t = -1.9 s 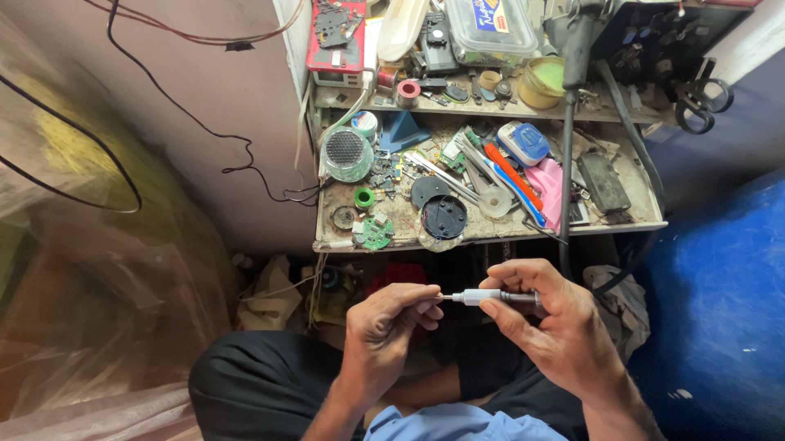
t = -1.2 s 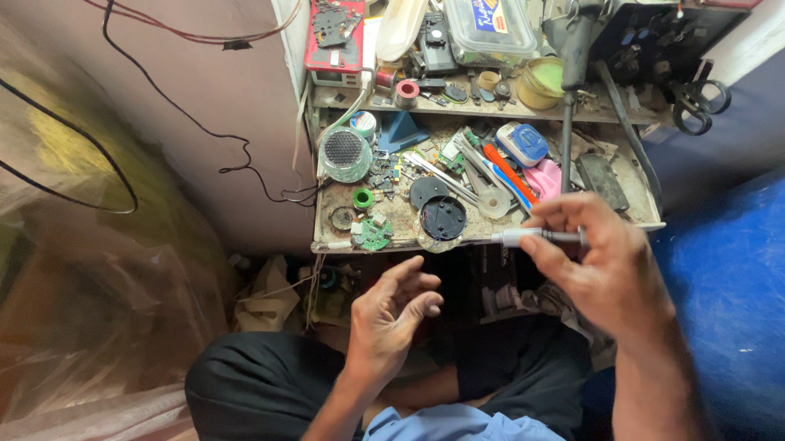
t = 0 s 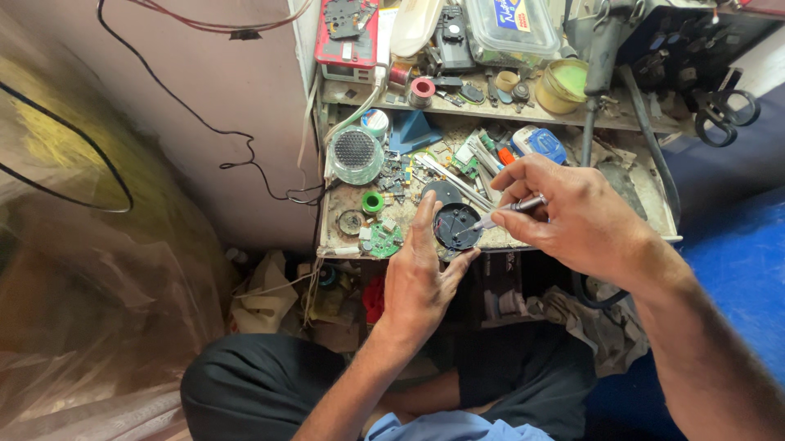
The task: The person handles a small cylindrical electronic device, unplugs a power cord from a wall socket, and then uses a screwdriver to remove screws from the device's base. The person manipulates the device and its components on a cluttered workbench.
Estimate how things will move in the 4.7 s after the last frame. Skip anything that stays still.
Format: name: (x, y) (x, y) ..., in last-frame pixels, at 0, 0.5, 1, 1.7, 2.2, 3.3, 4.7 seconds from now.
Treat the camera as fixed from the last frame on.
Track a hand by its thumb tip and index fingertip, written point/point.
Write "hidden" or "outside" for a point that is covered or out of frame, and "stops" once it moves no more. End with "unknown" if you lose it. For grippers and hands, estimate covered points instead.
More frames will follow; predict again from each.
small white and silver screwdriver: (503, 214) (502, 212) (494, 209) (477, 207) (475, 208) (481, 208) (485, 208)
right hand: (498, 218)/(503, 191) (497, 216)/(504, 188) (482, 216)/(489, 187) (461, 208)/(484, 190) (466, 220)/(471, 201) (476, 223)/(484, 202) (482, 228)/(488, 199)

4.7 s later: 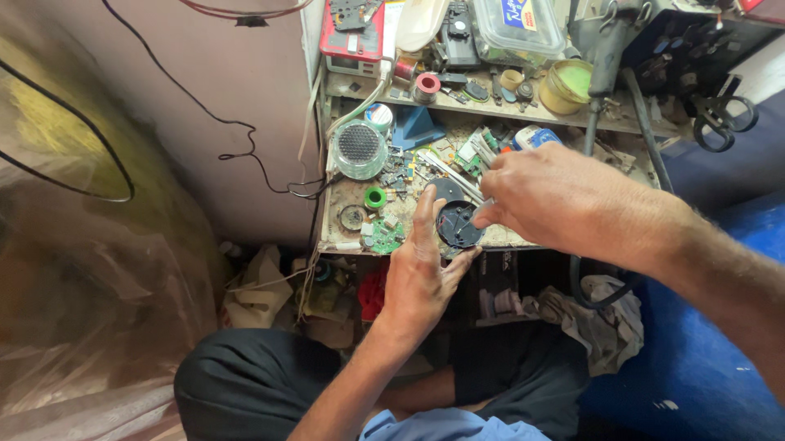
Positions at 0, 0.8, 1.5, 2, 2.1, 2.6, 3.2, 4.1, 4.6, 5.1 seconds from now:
right hand: (483, 226)/(489, 198) (479, 217)/(490, 199) (480, 217)/(493, 206) (479, 226)/(488, 209) (475, 224)/(483, 208) (478, 223)/(488, 208) (472, 230)/(488, 211) (472, 228)/(490, 207) stops

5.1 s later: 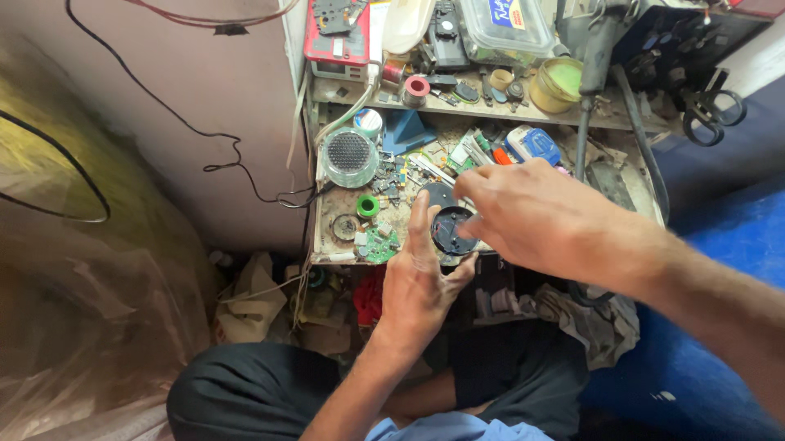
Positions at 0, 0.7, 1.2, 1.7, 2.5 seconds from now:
small white and silver screwdriver: (471, 220) (481, 213) (487, 208) (514, 183) (497, 180)
left hand: (471, 258)/(417, 191) (473, 259)/(417, 193) (466, 256)/(415, 187) (467, 251)/(410, 182) (381, 263)/(340, 232)
right hand: (461, 228)/(469, 203) (463, 235)/(475, 216) (476, 219)/(485, 201) (501, 186)/(516, 181) (479, 309)/(487, 303)

